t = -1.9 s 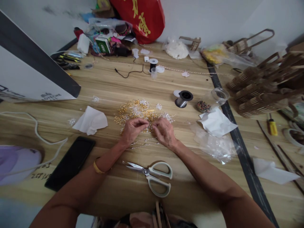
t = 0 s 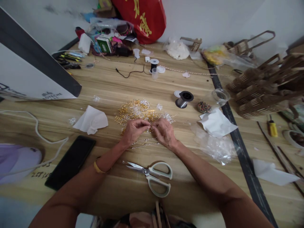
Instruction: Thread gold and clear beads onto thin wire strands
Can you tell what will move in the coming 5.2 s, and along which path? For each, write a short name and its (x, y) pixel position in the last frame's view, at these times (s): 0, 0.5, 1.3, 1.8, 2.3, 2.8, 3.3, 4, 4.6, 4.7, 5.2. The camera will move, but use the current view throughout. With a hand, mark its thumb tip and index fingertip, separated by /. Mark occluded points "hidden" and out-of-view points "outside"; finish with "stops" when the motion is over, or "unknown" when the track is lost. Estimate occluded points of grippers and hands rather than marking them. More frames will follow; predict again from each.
thin beading wire strand: (151, 126) (152, 125) (150, 124) (150, 122) (151, 124) (154, 118) (158, 117) (150, 125) (146, 128) (146, 127) (148, 125)
left hand: (151, 127)/(151, 125) (151, 126)/(152, 124) (150, 125)/(150, 119) (149, 125)/(149, 119) (149, 126)/(151, 120) (146, 122)/(147, 118) (147, 123)/(148, 121) stops
right hand: (153, 128)/(152, 127) (154, 127)/(153, 127) (153, 128)/(151, 127) (152, 130)/(152, 125) (152, 128)/(151, 127) (160, 120)/(159, 121) (168, 112)/(168, 114) (153, 129)/(151, 128) (147, 138)/(144, 137) (147, 138)/(144, 137) (151, 129)/(150, 129)

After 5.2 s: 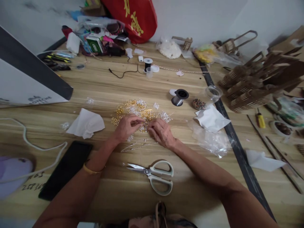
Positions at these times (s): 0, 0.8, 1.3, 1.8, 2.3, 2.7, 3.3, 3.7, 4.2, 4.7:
left hand: (143, 124)/(145, 122) (147, 127)/(147, 129) (146, 126)/(147, 128) (141, 125)/(142, 124) (144, 126)/(145, 129) (141, 125)/(142, 126) (141, 125)/(143, 127) (138, 126)/(139, 126) (139, 127)/(139, 129) (137, 123)/(137, 125)

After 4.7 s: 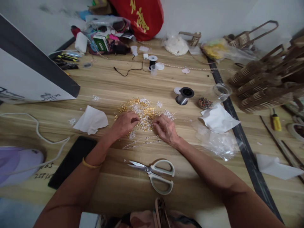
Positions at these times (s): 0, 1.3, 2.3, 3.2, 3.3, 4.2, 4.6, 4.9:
left hand: (139, 121)/(140, 123) (146, 127)/(147, 128) (144, 123)/(145, 125) (144, 124)/(145, 126) (143, 124)/(144, 125) (133, 120)/(136, 120) stops

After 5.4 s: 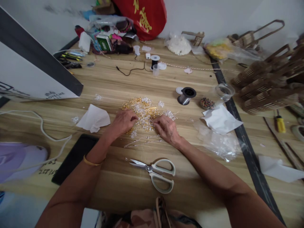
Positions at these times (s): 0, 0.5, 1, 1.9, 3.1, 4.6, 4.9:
left hand: (135, 119)/(138, 121) (137, 120)/(138, 122) (138, 115)/(138, 115) (141, 118)/(141, 119) (153, 125)/(152, 125) stops

